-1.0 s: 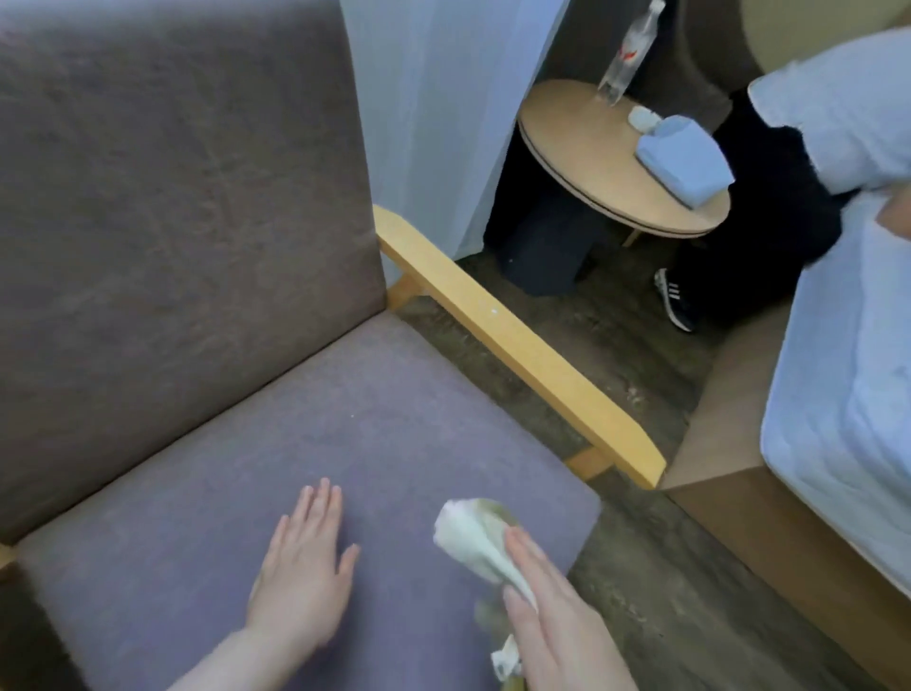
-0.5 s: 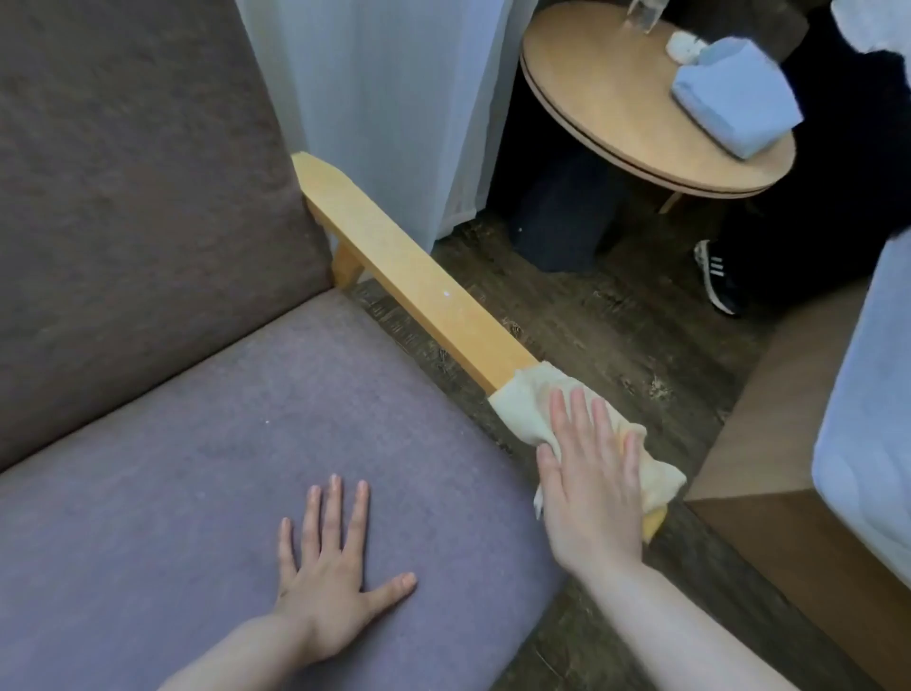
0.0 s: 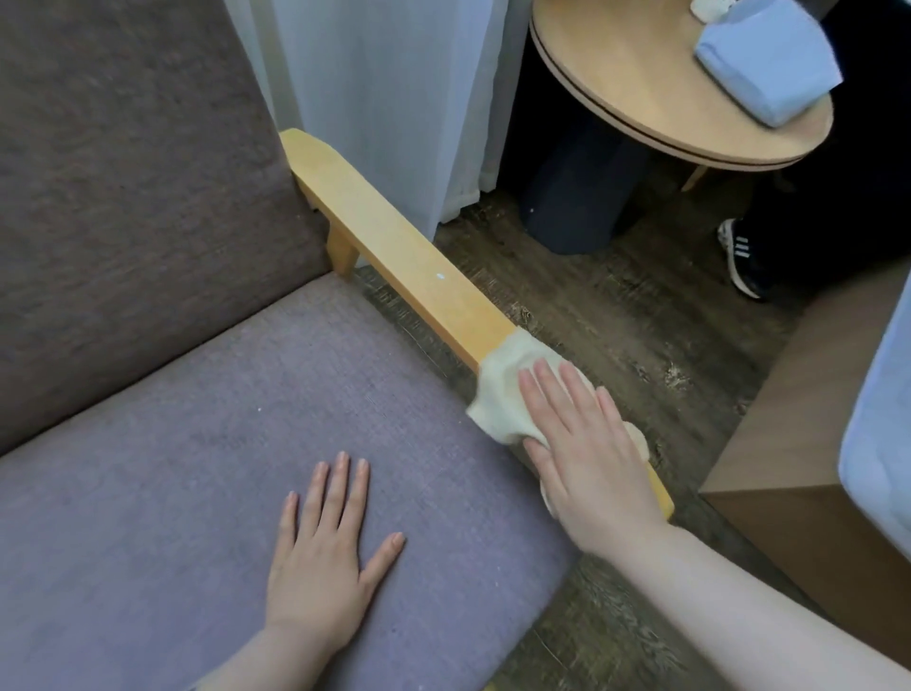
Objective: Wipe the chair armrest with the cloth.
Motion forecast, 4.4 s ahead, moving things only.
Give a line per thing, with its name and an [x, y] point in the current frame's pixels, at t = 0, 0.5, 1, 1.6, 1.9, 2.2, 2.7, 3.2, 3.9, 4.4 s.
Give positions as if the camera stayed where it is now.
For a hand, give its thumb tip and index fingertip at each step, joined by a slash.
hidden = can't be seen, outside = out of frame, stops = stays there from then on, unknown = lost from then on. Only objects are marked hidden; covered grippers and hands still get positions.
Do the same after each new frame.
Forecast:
pale yellow-white cloth: [541, 406] [481, 345] [427, 273] [384, 233] [556, 407] [410, 259] [464, 316] [568, 427] [534, 388] outside
left hand: [397, 523]/[359, 471] [382, 521]/[302, 398] [387, 521]/[312, 398] [388, 522]/[314, 400] [389, 520]/[316, 400] [390, 521]/[317, 400] [389, 521]/[316, 401] [387, 521]/[317, 400] [369, 498]/[312, 414] unknown
right hand: [533, 432]/[527, 372] [477, 383]/[466, 317] [416, 313]/[414, 249] [373, 259]/[371, 200] [538, 443]/[538, 387] [390, 278]/[398, 219] [448, 346]/[455, 288] [557, 464]/[553, 413] [531, 443]/[521, 379] outside

